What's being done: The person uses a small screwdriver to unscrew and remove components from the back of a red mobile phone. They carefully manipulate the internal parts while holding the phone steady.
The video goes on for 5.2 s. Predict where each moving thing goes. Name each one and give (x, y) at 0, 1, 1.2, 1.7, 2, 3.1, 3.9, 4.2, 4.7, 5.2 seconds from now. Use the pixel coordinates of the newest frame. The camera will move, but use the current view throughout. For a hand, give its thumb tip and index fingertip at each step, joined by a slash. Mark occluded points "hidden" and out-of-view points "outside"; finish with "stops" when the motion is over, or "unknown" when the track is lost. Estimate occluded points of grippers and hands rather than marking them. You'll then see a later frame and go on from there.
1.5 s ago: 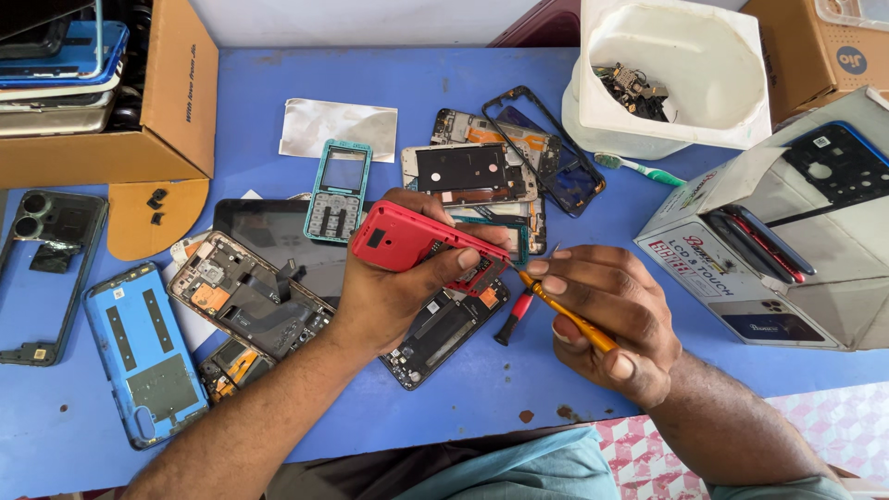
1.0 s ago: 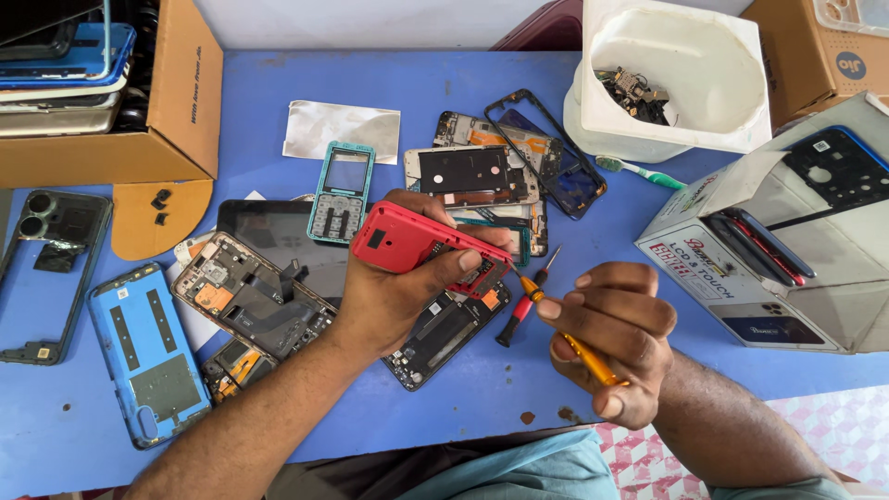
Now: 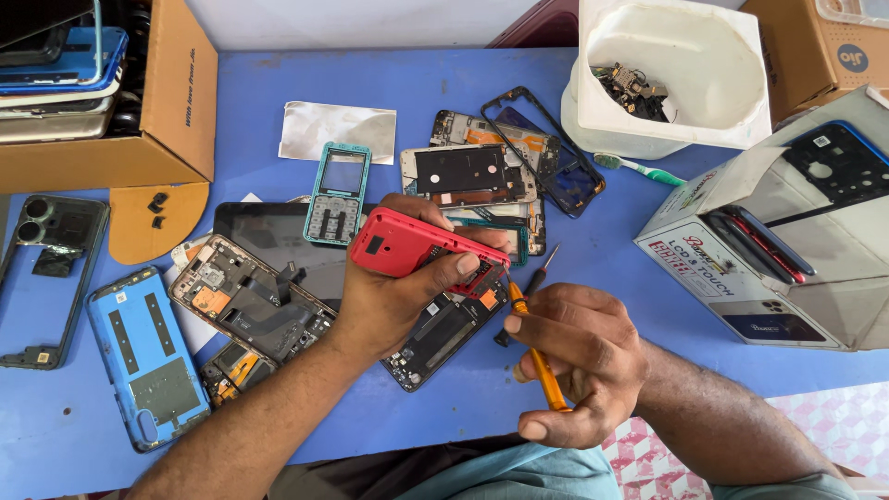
red keypad mobile phone: (428, 254) (426, 253) (425, 251) (427, 254) (425, 255) (424, 254) (413, 239) stops
orange precision screwdriver: (535, 347) (534, 343) (537, 340) (537, 344) (535, 344) (546, 333) (523, 284) (533, 293) stops
left hand: (468, 262)/(442, 227) (465, 260)/(440, 221) (464, 258)/(441, 221) (466, 263)/(441, 225) (464, 261)/(439, 224) (463, 259)/(439, 224) (450, 240)/(431, 213) stops
right hand: (514, 422)/(528, 426) (528, 424)/(534, 415) (530, 408)/(535, 397) (516, 407)/(529, 415) (522, 414)/(523, 406) (515, 346)/(552, 380) (492, 279)/(548, 297) (507, 293)/(547, 321) (515, 290)/(555, 318) (497, 286)/(554, 325)

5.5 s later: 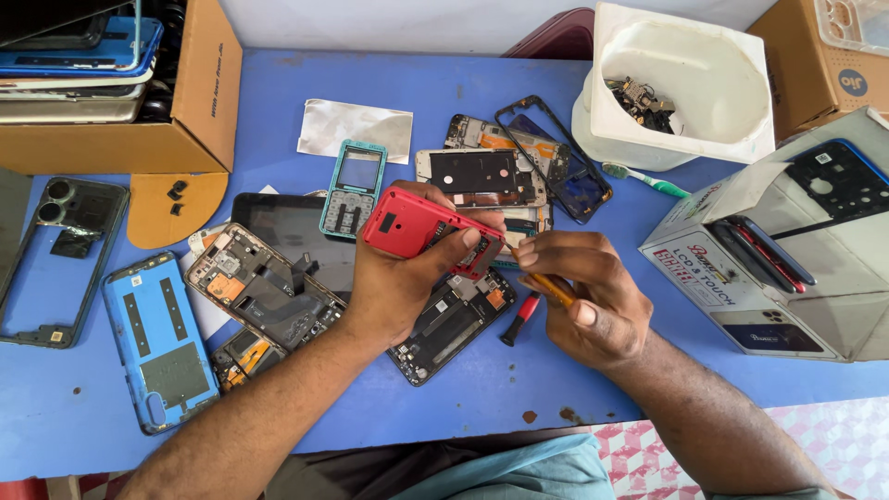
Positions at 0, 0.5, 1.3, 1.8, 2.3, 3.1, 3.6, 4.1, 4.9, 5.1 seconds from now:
red keypad mobile phone: (433, 233) (430, 233) (431, 234) (434, 232) (435, 235) (434, 234) (439, 237) (437, 237) (447, 245) (468, 255)
orange precision screwdriver: (549, 285) (547, 276) (546, 274) (543, 279) (548, 276) (549, 274) (553, 287) (567, 276) (562, 289) (582, 307)
left hand: (470, 236)/(449, 206) (467, 232)/(445, 203) (468, 235)/(448, 207) (469, 233)/(452, 206) (471, 236)/(454, 209) (471, 236)/(450, 206) (476, 239)/(456, 210) (473, 238)/(451, 210) (483, 247)/(462, 218) (506, 262)/(485, 230)
right hand: (516, 296)/(567, 305) (521, 273)/(571, 282) (523, 268)/(579, 277) (508, 281)/(551, 283) (517, 281)/(582, 291) (509, 291)/(581, 291) (518, 284)/(568, 300) (543, 272)/(606, 286) (556, 284)/(584, 300) (550, 311)/(620, 328)

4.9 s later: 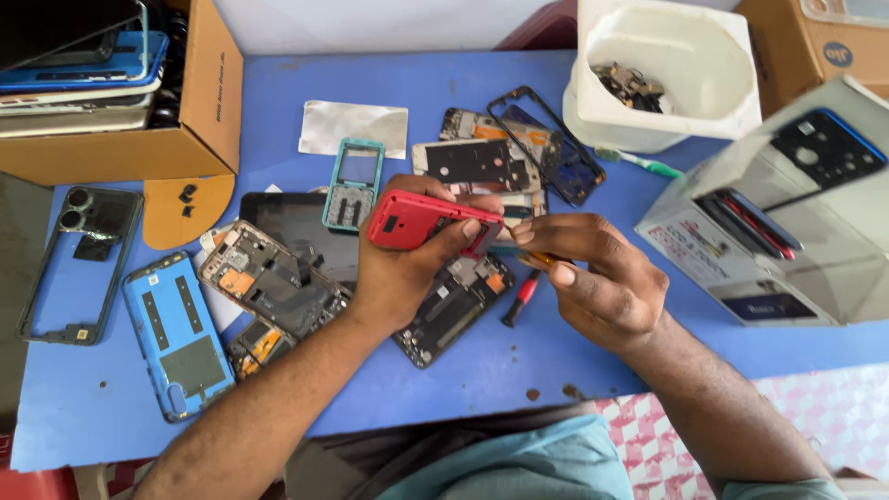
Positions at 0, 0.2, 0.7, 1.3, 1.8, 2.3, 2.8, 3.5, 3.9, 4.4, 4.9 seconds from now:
red keypad mobile phone: (435, 225) (455, 234) (496, 270) (525, 340) (550, 367) (566, 346) (566, 339) (526, 320) (539, 321) (573, 309) (555, 308)
orange precision screwdriver: (542, 260) (563, 277) (605, 303) (614, 335) (632, 371) (626, 329) (619, 320) (623, 277) (621, 321) (638, 334) (645, 305)
left hand: (470, 226)/(448, 199) (493, 239)/(470, 209) (530, 265)/(510, 247) (557, 332)/(540, 319) (585, 364)/(573, 357) (571, 356)/(584, 334) (566, 343)/(576, 324) (552, 323)/(533, 298) (569, 331)/(552, 301) (586, 354)/(553, 281) (563, 344)/(565, 303)
right hand: (540, 257)/(557, 266) (536, 284)/(595, 293) (601, 298)/(648, 291) (621, 342)/(635, 342) (621, 372)/(634, 352) (632, 336)/(630, 321) (630, 330)/(625, 316) (621, 301)/(634, 265) (594, 333)/(598, 294) (611, 320)/(619, 300) (628, 312)/(625, 310)

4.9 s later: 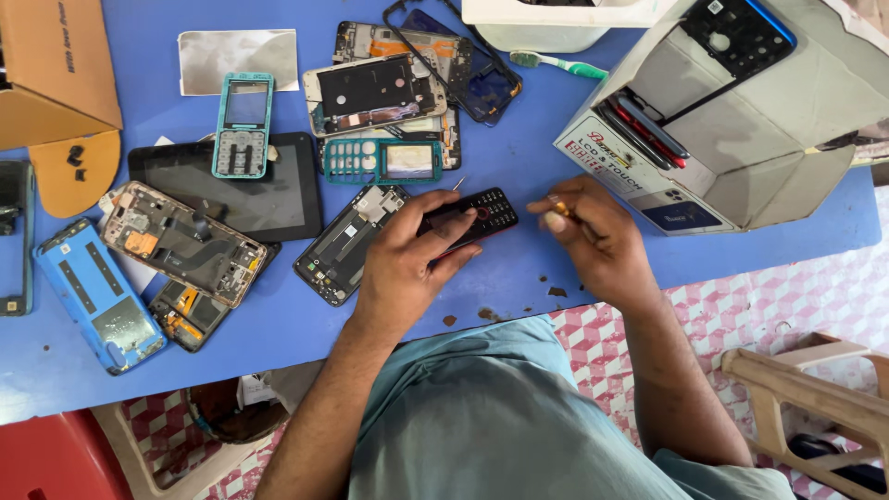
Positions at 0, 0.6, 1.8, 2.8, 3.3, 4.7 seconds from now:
red keypad mobile phone: (465, 221) (465, 220) (468, 222) (455, 221) (430, 222) (430, 225)
orange precision screwdriver: (561, 208) (558, 205) (586, 188) (556, 213) (567, 260) (541, 271)
left hand: (479, 258)/(473, 214) (479, 255)/(475, 216) (467, 236)/(443, 205) (414, 218)/(422, 203) (368, 220)/(401, 205) (378, 224)/(401, 208)
right hand: (544, 218)/(542, 216) (536, 204)/(540, 203) (561, 200)/(639, 161) (558, 221)/(561, 197) (533, 252)/(544, 231) (505, 259)/(523, 246)

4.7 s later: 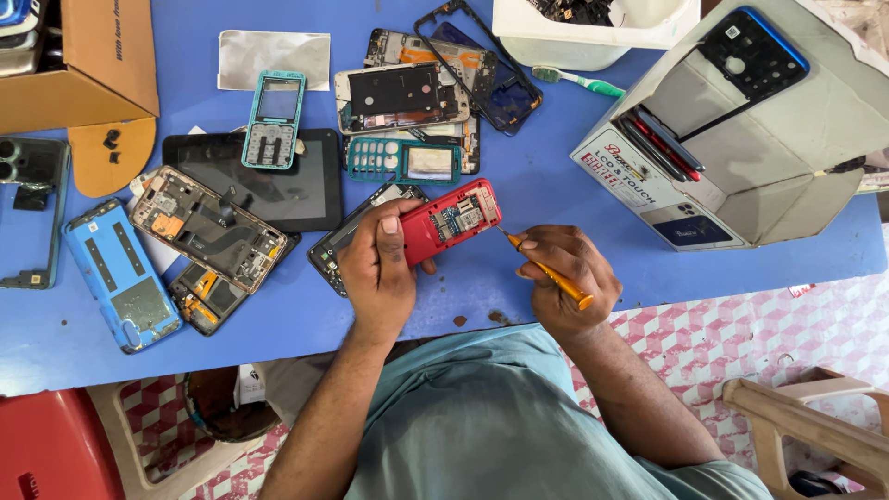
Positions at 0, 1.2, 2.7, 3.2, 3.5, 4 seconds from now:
red keypad mobile phone: (443, 224) (447, 224) (467, 258) (468, 252) (473, 253) (477, 259)
orange precision screwdriver: (550, 272) (545, 267) (549, 252) (542, 260) (545, 263) (552, 268)
left hand: (393, 219)/(416, 206) (401, 225)/(421, 212) (482, 288)/(469, 253) (478, 284)/(472, 253) (478, 285)/(478, 257) (483, 290)/(484, 264)
right hand: (515, 259)/(533, 247) (509, 256)/(528, 240) (526, 256)/(548, 224) (528, 259)/(563, 240) (534, 261)/(570, 246) (538, 264)/(575, 250)

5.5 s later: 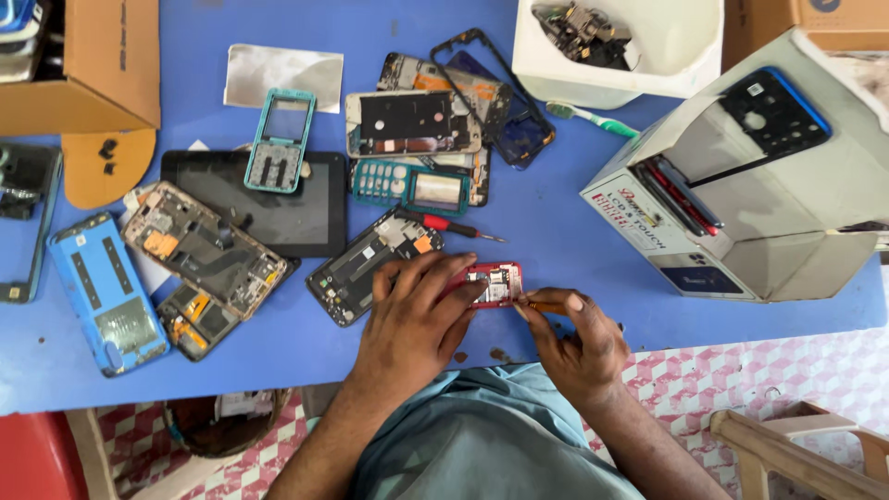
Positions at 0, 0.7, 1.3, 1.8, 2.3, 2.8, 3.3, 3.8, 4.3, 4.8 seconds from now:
orange precision screwdriver: (550, 304) (567, 294) (568, 299) (561, 300) (554, 297) (558, 293) (584, 292) (560, 293) (559, 302) (553, 309)
right hand: (524, 303)/(577, 290) (543, 288)/(601, 277) (547, 292)/(602, 281) (540, 295)/(591, 284) (536, 295)/(583, 281) (538, 296)/(591, 269) (568, 290)/(633, 278) (549, 297)/(596, 276) (543, 304)/(587, 285) (524, 301)/(568, 297)

